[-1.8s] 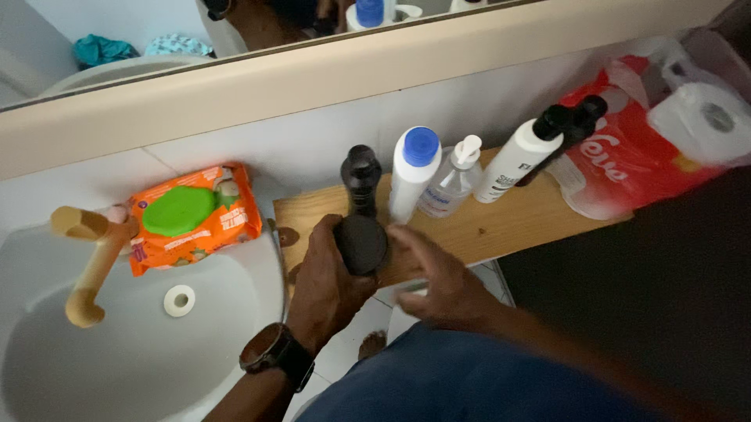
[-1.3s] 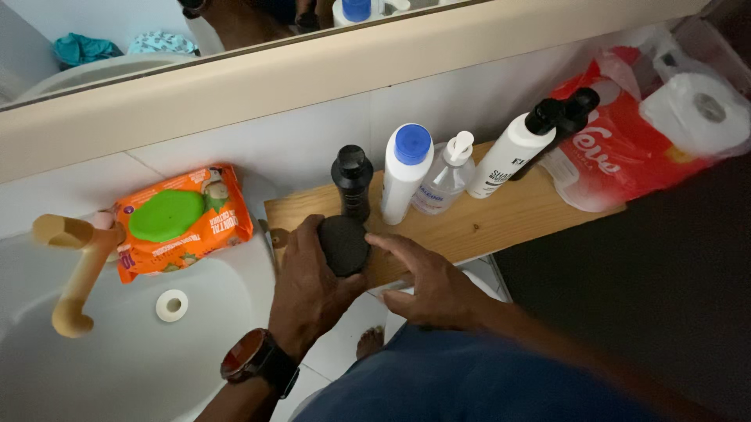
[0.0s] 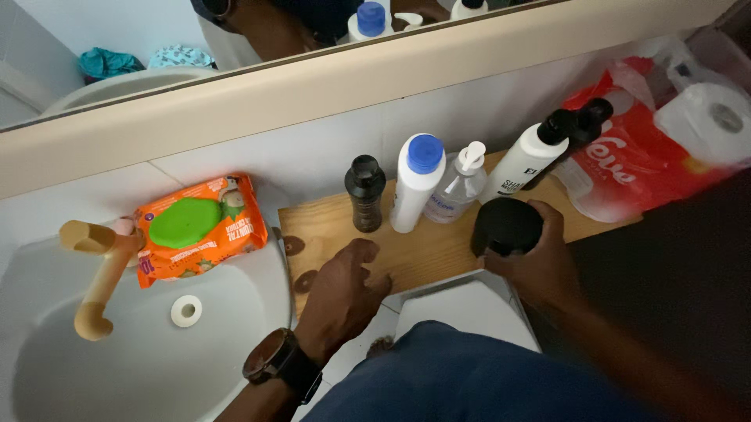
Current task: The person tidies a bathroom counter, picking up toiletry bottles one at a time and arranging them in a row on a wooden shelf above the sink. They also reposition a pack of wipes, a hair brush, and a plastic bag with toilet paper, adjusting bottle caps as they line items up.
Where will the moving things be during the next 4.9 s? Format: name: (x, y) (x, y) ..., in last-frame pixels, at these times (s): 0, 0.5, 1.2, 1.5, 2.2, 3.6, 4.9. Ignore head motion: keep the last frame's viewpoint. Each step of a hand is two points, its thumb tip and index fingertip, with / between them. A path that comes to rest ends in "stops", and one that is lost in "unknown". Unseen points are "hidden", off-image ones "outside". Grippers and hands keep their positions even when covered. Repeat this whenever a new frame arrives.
short black bottle: (365, 193) (365, 193) (365, 193) (365, 193) (365, 193) (358, 191) (377, 208)
white bottle with blue cap: (418, 181) (418, 181) (418, 181) (418, 181) (418, 181) (397, 189) (419, 186)
left hand: (389, 277)/(372, 253) (384, 277)/(370, 253) (387, 276)/(369, 249) (385, 268)/(356, 244) (405, 229)/(350, 141) (374, 186)/(355, 166) (269, 240)/(219, 179)
right hand: (483, 258)/(534, 205) (488, 258)/(540, 200) (474, 251)/(520, 199) (472, 247)/(523, 197) (461, 219)/(482, 155) (388, 179)/(389, 135) (454, 210)/(463, 176)

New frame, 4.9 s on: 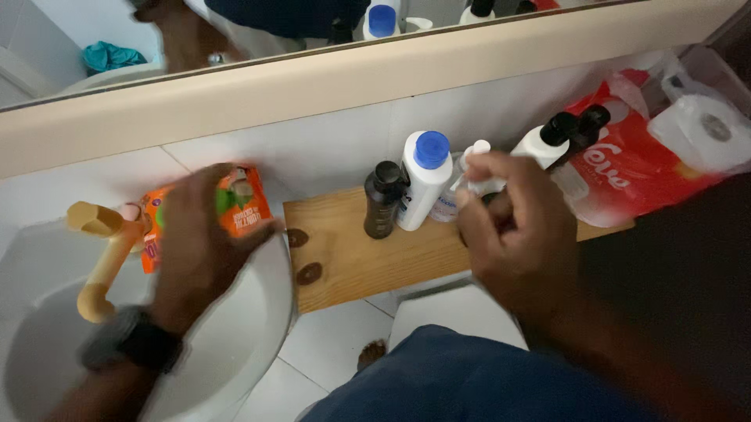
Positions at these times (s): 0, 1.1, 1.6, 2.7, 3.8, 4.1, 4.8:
orange wipes pack with green lid: (211, 211) (224, 243) (225, 248) (333, 240) stops
left hand: (277, 230)/(232, 168) (237, 256)/(196, 221) (233, 245)/(196, 238) (357, 233)/(314, 223) (367, 245)/(305, 206) (360, 237)/(297, 196) (352, 244)/(290, 200)
right hand: (461, 203)/(471, 172) (424, 276)/(424, 245) (440, 308)/(437, 286) (490, 297)/(490, 281) (462, 293)/(460, 283) (460, 297)/(459, 291) (479, 294)/(478, 287)

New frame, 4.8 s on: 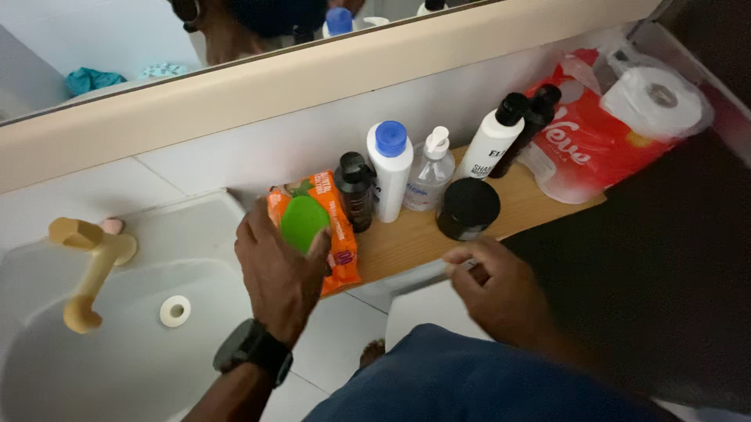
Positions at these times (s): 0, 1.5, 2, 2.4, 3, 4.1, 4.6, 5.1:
round black jar: (467, 210) (467, 210) (467, 210) (463, 202) (454, 202) (390, 230) (386, 230) (382, 228)
left hand: (327, 232)/(263, 194) (338, 345)/(333, 322) (309, 330)/(306, 309) (311, 275)/(306, 269) (325, 249)/(323, 248) (332, 248)/(322, 235) (330, 253)/(322, 236) (300, 257)/(297, 249)
right hand: (452, 269)/(452, 264) (477, 236)/(487, 216) (450, 262)/(459, 251) (452, 211)/(496, 181) (430, 214)/(471, 189) (383, 262)/(404, 214) (379, 264)/(398, 208) (389, 255)/(420, 207)

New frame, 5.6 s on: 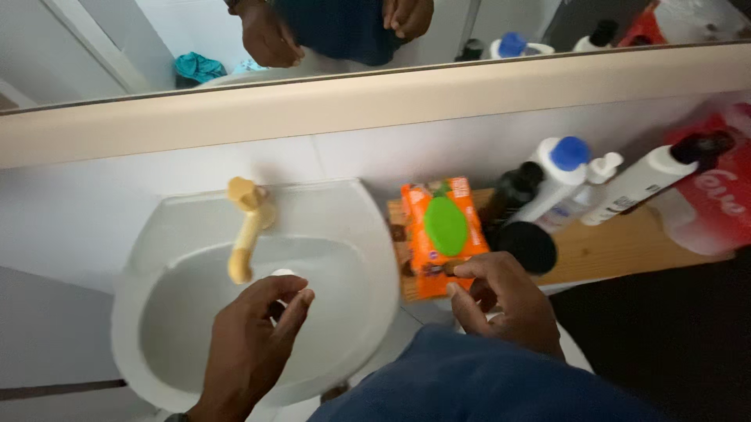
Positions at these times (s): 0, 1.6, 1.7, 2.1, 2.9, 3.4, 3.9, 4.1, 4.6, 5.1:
round hair brush with wooden handle: hidden hidden hidden (146, 281) (244, 250) (235, 259) (306, 273) (387, 267) (634, 296) (623, 256)
left hand: (310, 295)/(300, 286) outside unknown
right hand: (452, 290)/(458, 270) (260, 386)/(275, 375) (264, 386)/(278, 373) (249, 361)/(265, 347) (291, 299)/(295, 275) (309, 274)/(297, 251) (358, 281)/(364, 271) (429, 279)/(432, 272) (620, 313)/(605, 311) (605, 260)/(596, 269)

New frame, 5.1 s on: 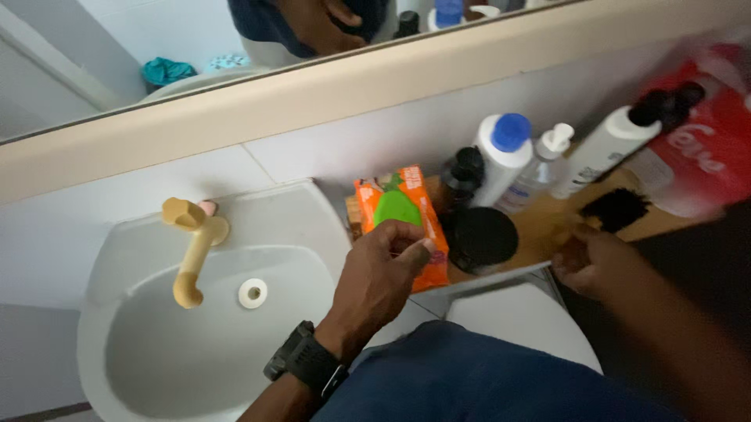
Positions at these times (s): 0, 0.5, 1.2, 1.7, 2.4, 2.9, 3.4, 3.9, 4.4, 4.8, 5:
round hair brush with wooden handle: (596, 223) (586, 215) (579, 211) stops
red plastic bag of toilet paper: (695, 147) (695, 147) (695, 147) (695, 147) (695, 147) (695, 147) (695, 147) (695, 147) (734, 114) (722, 118) (737, 121)
left hand: (429, 242)/(420, 242) (405, 231)/(402, 233) (404, 239)/(400, 243) (421, 263)/(413, 262) (568, 346)/(544, 338) (564, 338)/(539, 323) (569, 316)/(546, 304) (561, 282)/(533, 275) (579, 242)/(552, 239) (595, 249)/(561, 241) (590, 246)/(558, 237)
right hand: (582, 227)/(575, 237) (572, 223)/(562, 231) (564, 238)/(559, 244) (578, 320)/(573, 321) (602, 364)/(598, 362) (600, 368)/(598, 370) (601, 332)/(599, 333) (570, 275)/(567, 274) outside (728, 125)/outside (735, 127)/outside

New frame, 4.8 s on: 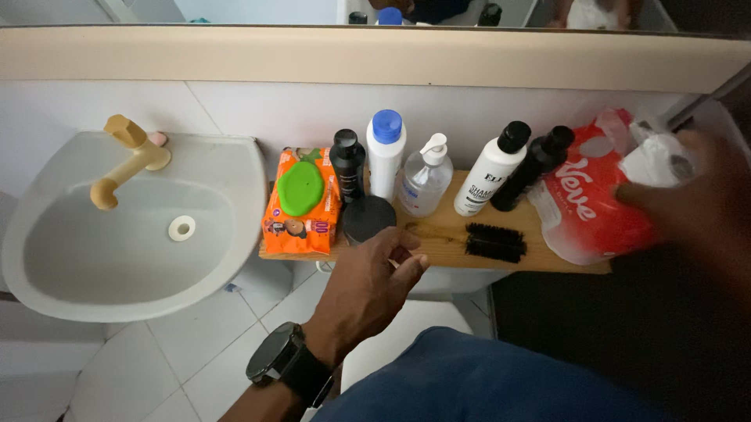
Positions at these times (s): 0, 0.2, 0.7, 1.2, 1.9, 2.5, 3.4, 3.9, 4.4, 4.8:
white shampoo bottle with black cap: (490, 170) (490, 170) (490, 170) (490, 170) (490, 170) (485, 178) (469, 192) stops
tall black bottle: (533, 168) (533, 168) (524, 172) (537, 176) (533, 172) (505, 172) stops
left hand: (422, 259)/(410, 250) (421, 257)/(410, 246) (445, 223)/(434, 197) (506, 173)/(499, 121) (482, 194)/(476, 153) (436, 168)/(429, 157) (353, 108)/(354, 49) (403, 143)/(393, 103) (404, 139)/(400, 107) (367, 132)/(365, 77)
right hand: (622, 197)/(668, 154) (625, 200)/(660, 155) (538, 165)/(539, 130) (553, 173)/(550, 150) (556, 171)/(544, 149) (501, 167)/(497, 147) (456, 167)/(460, 125) (434, 160)/(432, 144) (453, 160)/(436, 154) (446, 134)/(429, 115)

